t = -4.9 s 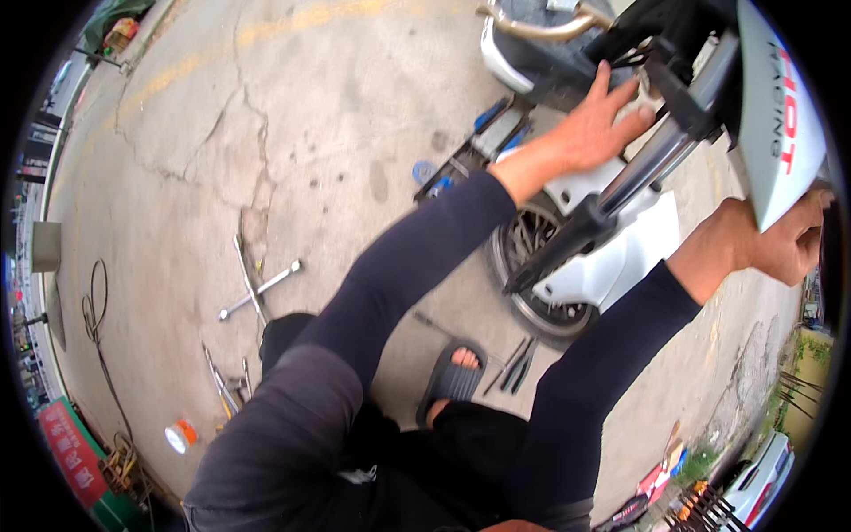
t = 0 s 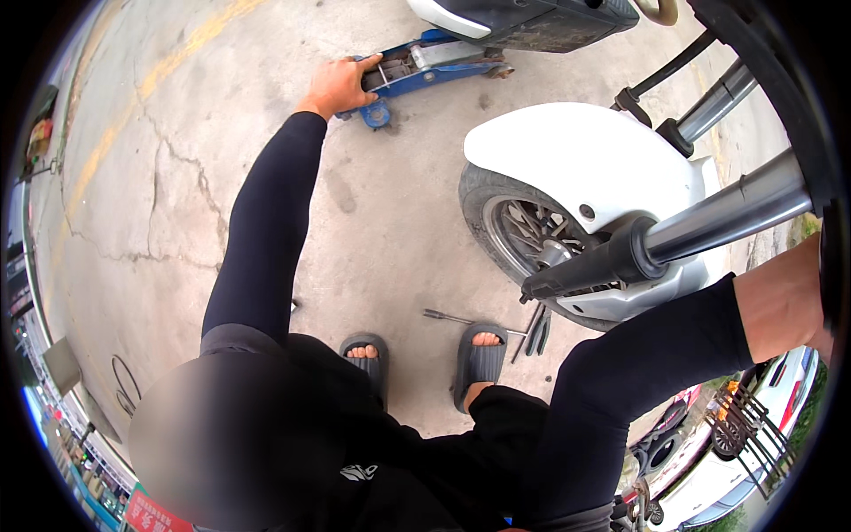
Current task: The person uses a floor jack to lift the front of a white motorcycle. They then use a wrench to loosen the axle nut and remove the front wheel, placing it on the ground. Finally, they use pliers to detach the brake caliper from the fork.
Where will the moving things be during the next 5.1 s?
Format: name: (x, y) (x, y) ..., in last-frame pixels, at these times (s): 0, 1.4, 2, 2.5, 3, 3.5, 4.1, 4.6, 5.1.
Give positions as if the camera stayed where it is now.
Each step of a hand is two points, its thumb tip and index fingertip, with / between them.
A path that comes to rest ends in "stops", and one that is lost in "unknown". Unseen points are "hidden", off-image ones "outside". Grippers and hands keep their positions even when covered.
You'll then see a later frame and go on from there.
dark-handled pliers: (539, 332) (539, 332) (539, 332) (539, 332) (537, 316) (657, 429) (352, 102) (302, 43) (290, 110)
left hand: (372, 91)/(381, 50) (354, 90)/(349, 57) (370, 143)/(368, 122) (437, 311)/(440, 306) (435, 278)/(439, 266) (497, 419)/(483, 388) (411, 168)/(435, 81) (315, 93)/(314, 45) (275, 147)/(279, 141)

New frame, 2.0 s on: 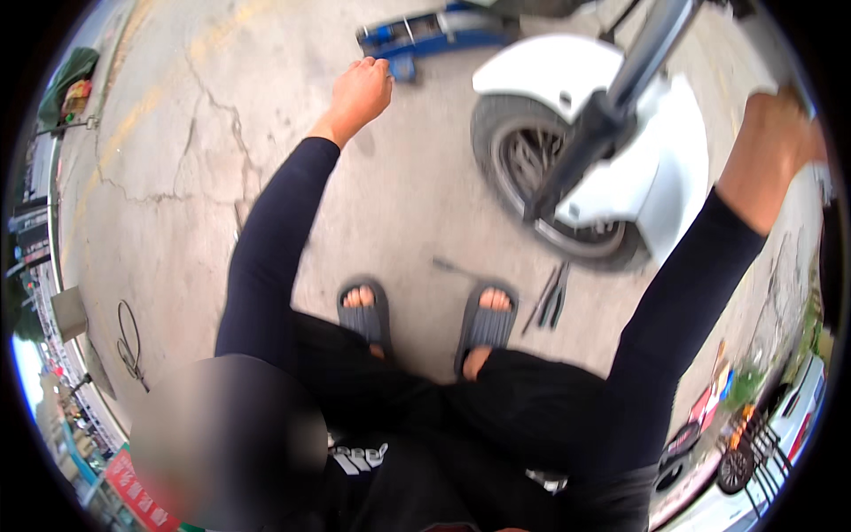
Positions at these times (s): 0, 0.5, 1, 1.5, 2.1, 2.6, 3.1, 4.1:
dark-handled pliers: (553, 297) (553, 297) (552, 292) (683, 393) outside outside (325, 62) (342, 87)
left hand: (393, 90)/(392, 74) (447, 270)/(451, 266) (445, 224)/(450, 215) (495, 353)/(483, 325) (401, 17)/outside (347, 32)/(349, 0) (308, 89)/(312, 88) (331, 103)/(337, 104)

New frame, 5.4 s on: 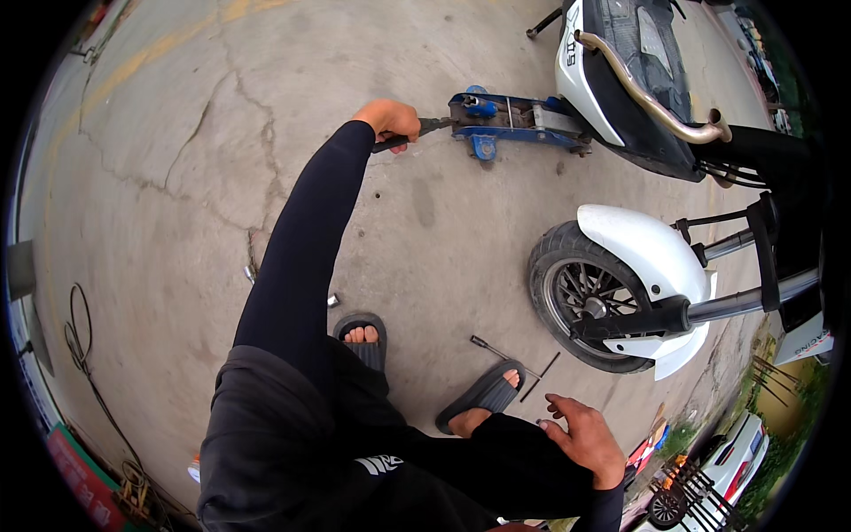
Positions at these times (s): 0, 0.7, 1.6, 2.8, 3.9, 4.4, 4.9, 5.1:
dark-handled pliers: (418, 128) (419, 108) (427, 107) (426, 99) (453, 102) (442, 109) (461, 97) (442, 100)
white motorcycle: (725, 213) (725, 213) (725, 213) (742, 236) (730, 205) (725, 206) (740, 239) (738, 247)
left hand: (413, 139)/(408, 142) (406, 122)/(398, 119) (416, 119)/(409, 113) (409, 107)/(404, 100) (433, 108)/(427, 102) (423, 117)/(418, 112) (435, 91)/(432, 86) (420, 97)/(416, 93)
right hand: (546, 426)/(553, 397) (549, 434)/(557, 405) (554, 424)/(559, 394) (735, 297)/(738, 279) (744, 288)/(730, 284) (743, 297)/(731, 289) (747, 289)/(736, 282) (744, 289)/(732, 282)

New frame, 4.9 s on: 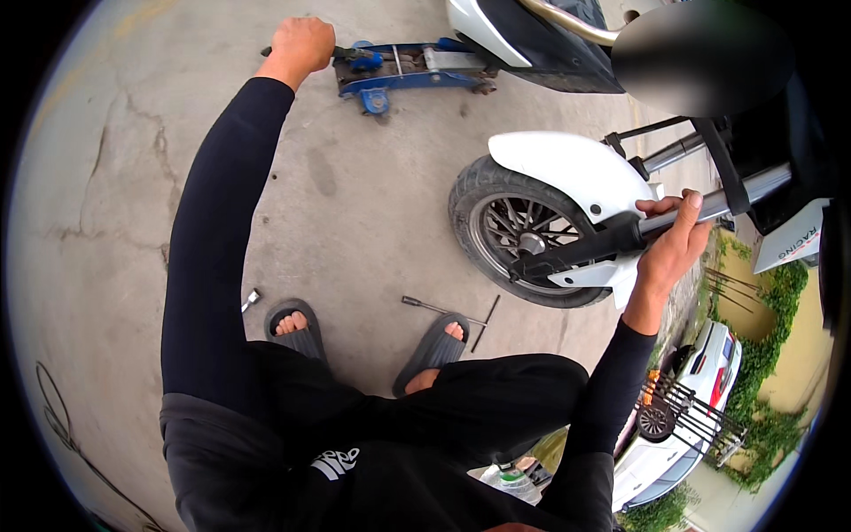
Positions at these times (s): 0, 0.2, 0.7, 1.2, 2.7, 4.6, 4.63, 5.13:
dark-handled pliers: (339, 52) (318, 60) (279, 60) (357, 252) (471, 301) (498, 322) stops
long black axle bolt: hidden hidden hidden hidden hidden (535, 255) (530, 254) (517, 257)
white motorcycle: (678, 146) (679, 154) (658, 190) (528, 238) stops
left hand: (310, 51)/(308, 48) (295, 63)/(291, 59) (266, 79)/(255, 71) (365, 269)/(337, 254) (383, 374)/(384, 352) unknown
right hand: (699, 196)/(682, 190) (696, 196)/(678, 191) (686, 181)/(667, 182) (641, 320)/(638, 307) (493, 335)/(490, 331) (523, 275)/(535, 262) (522, 270)/(533, 259) (518, 264)/(527, 265)

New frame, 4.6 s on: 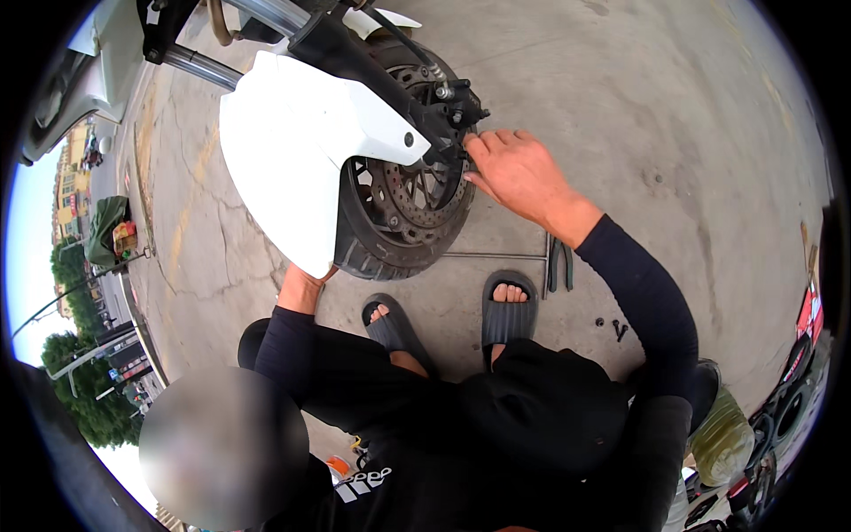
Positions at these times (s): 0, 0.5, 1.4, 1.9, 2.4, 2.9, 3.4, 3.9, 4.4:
long black axle bolt: (468, 141) (468, 153) (498, 162) (475, 151) (478, 156) (495, 156) (502, 157) (488, 155) (498, 157)
right hand: (475, 165)/(479, 144) (479, 161)/(488, 155) (512, 172)/(544, 175) (502, 163)/(500, 152) (509, 166)/(501, 142) (499, 168)/(537, 170) (520, 164)/(535, 157) (503, 169)/(526, 161) (519, 171)/(545, 163)

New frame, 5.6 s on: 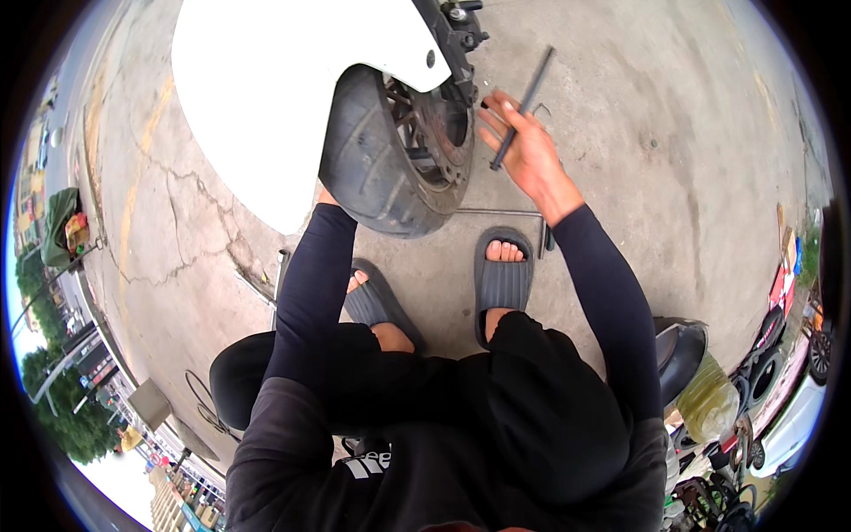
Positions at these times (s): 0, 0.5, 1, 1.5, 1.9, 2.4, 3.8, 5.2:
long black axle bolt: (523, 108) (515, 63) (468, 70) (472, 78) (520, 97) (582, 185) (619, 186) (613, 164)
front wheel with brake disc: hidden (409, 140) (408, 121) (399, 122) (397, 148) (397, 148) (389, 142) (446, 51)
black brake caliper: (464, 27) (464, 27) (464, 27) (464, 27) (464, 27) (464, 27) (464, 27) (480, 12)
small metal axle spacer: hidden (469, 88) (490, 102) (512, 117) (529, 130) hidden (588, 195) hidden
right hand: (504, 101)/(491, 96) (495, 94)/(496, 83) (455, 92)/(452, 82) (460, 94)/(457, 84) (521, 133)/(532, 123) (592, 207)/(597, 202) (614, 204)/(628, 202) (445, 42)/(463, 5)

